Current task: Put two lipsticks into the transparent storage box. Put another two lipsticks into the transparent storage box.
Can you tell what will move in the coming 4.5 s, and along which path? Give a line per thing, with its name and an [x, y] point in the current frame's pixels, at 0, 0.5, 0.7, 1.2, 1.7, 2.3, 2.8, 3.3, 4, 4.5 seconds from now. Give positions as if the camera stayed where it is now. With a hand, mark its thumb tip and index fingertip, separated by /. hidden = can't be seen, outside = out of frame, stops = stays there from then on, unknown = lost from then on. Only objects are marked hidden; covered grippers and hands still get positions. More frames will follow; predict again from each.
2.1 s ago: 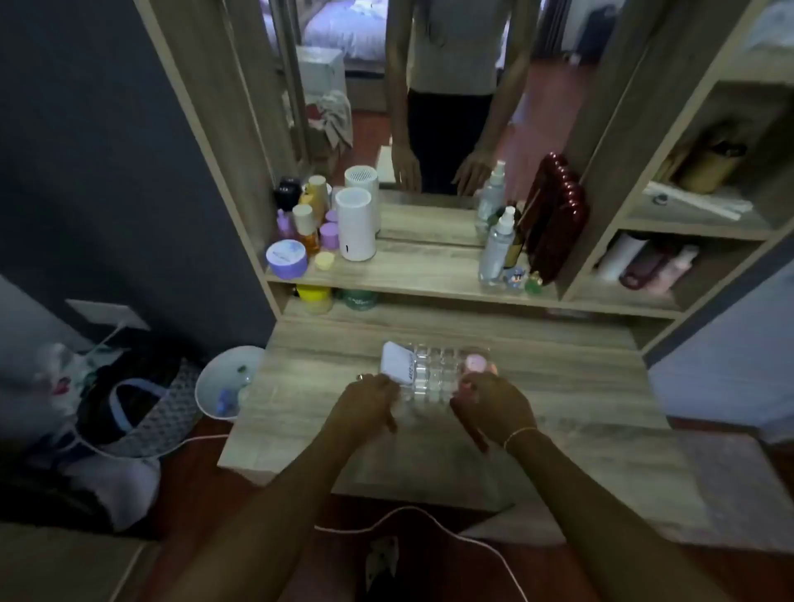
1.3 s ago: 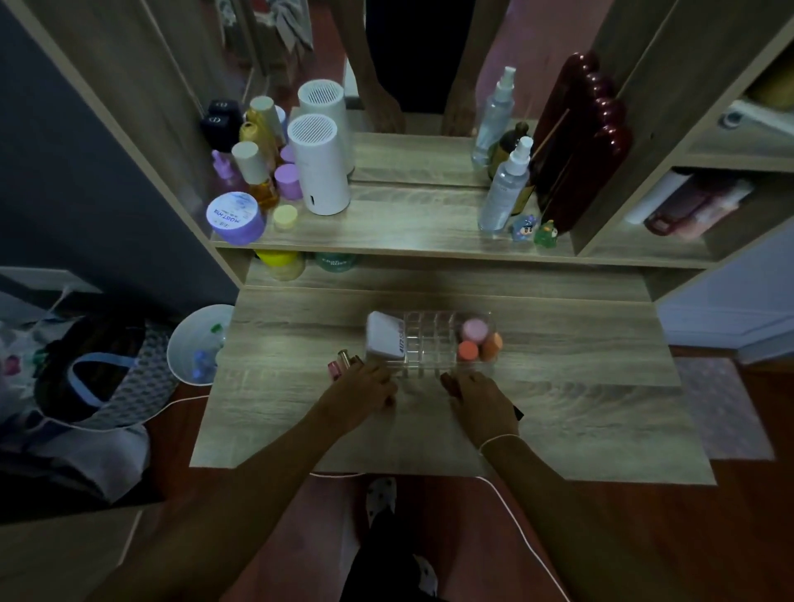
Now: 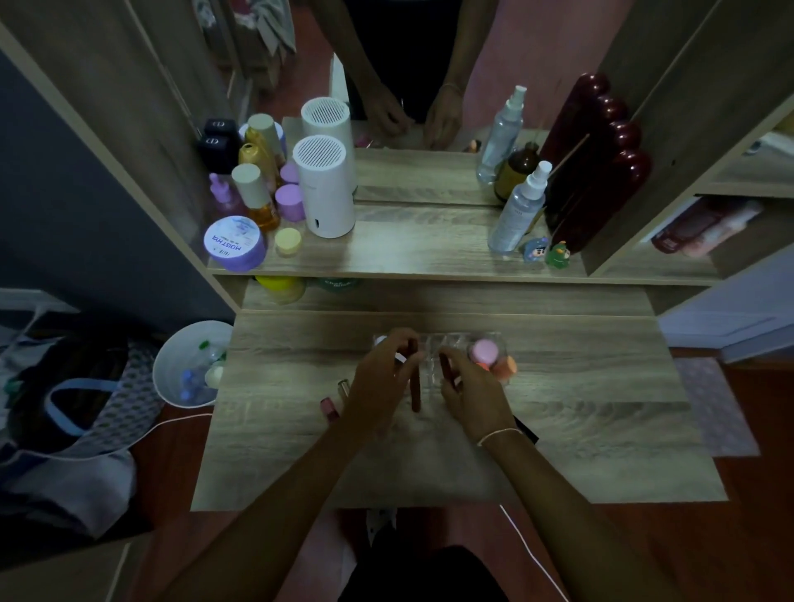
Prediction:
slim rose-brown lipstick: [414, 379] [412, 321] [410, 306] [408, 322] [418, 336] [426, 339] stops
slim dark brown lipstick: [448, 371] [455, 359] [456, 335] [451, 332] [447, 335] stops
left hand: [419, 353]/[416, 341] [395, 315]/[397, 319] [393, 312]/[398, 317] [411, 331]/[414, 323] [423, 337]/[426, 328] [426, 342]/[424, 333] [427, 339]/[424, 327] [426, 342]/[424, 322] [341, 391]/[320, 374] [340, 411]/[317, 396]
right hand: [443, 381]/[438, 351] [451, 353]/[458, 327] [451, 332]/[463, 304] [442, 338]/[443, 324] [442, 342]/[446, 328] [444, 343]/[444, 332] [446, 344]/[445, 334] [450, 347]/[448, 333] [428, 401]/[425, 392] [361, 419]/[368, 412]

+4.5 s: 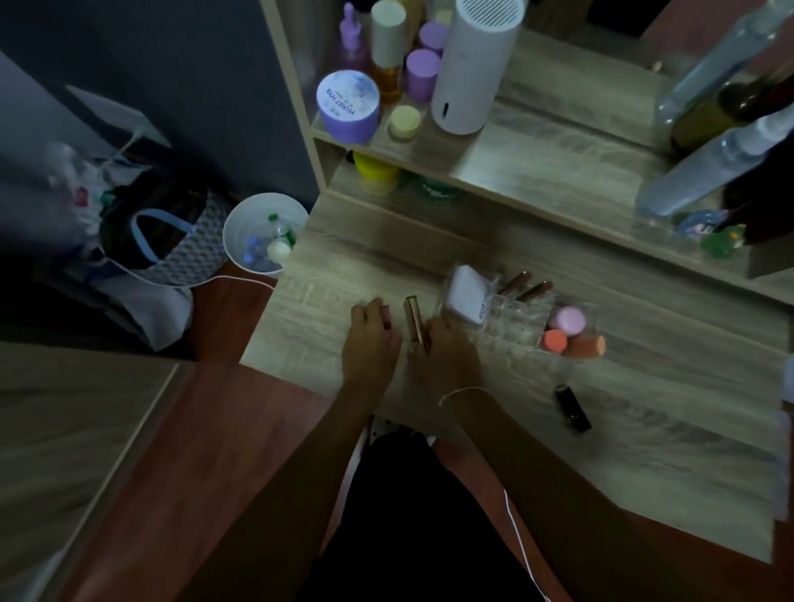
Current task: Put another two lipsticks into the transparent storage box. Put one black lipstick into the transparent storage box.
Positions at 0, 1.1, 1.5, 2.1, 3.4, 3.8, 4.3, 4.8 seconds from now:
pink lipstick: [386, 318] [486, 284] [512, 298] stops
gold lipstick tube: [414, 321] [586, 326] [596, 309] [564, 293] [554, 293] stops
black lipstick: [572, 408] [572, 408] [572, 408] [572, 408] [572, 408] [575, 406] [605, 388] [542, 314]
left hand: [397, 326]/[379, 303] [499, 294]/[496, 277] [513, 309]/[516, 295] [510, 304]/[512, 296] [530, 399]/[541, 355] [526, 394]/[524, 350] [515, 394]/[522, 343] [472, 377]/[463, 333]
right hand: [416, 341]/[425, 337] [556, 353]/[581, 338] [568, 314]/[595, 308] [554, 307]/[562, 296] [619, 383]/[630, 369] [563, 416]/[585, 403] [595, 393]/[609, 390] [543, 324]/[550, 315]

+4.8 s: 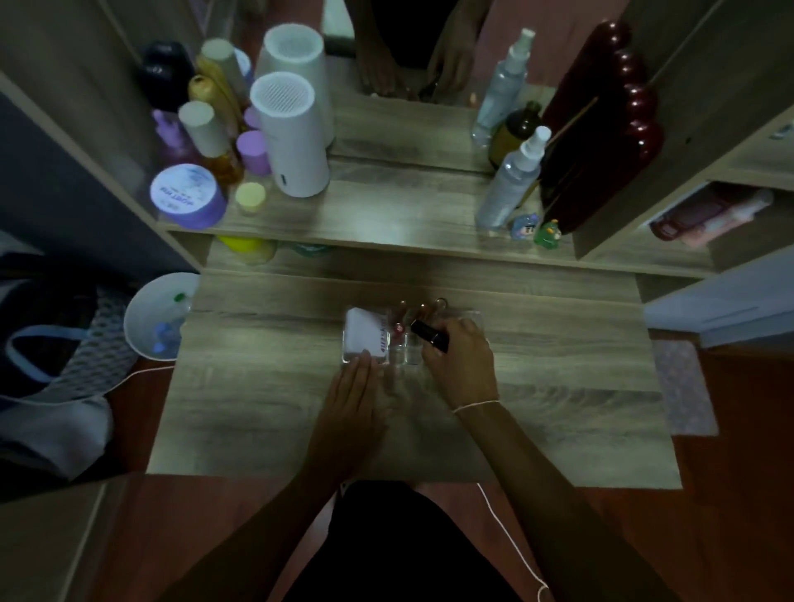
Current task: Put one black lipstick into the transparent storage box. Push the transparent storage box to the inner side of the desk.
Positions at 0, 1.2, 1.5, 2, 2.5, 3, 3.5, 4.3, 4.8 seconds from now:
transparent storage box: [411, 340] [411, 340] [411, 340] [411, 340] [411, 340] [414, 339] [416, 343] [491, 332] [551, 324]
black lipstick: [429, 334] [422, 336] [419, 335] [419, 332] [564, 317] stops
left hand: [386, 411]/[370, 371] [379, 433]/[356, 379] [377, 430]/[356, 380] [379, 431]/[357, 381] [364, 418]/[339, 384] [353, 389]/[335, 341] [357, 390]/[341, 345] [434, 385]/[420, 337] [496, 372]/[482, 328]
right hand: [430, 343]/[435, 333] [412, 341]/[420, 334] [408, 339]/[416, 331] [403, 336]/[419, 339] [440, 381]/[440, 381] [446, 394]/[488, 360] [446, 394]/[483, 364] [525, 384]/[556, 356] [581, 376]/[608, 349]

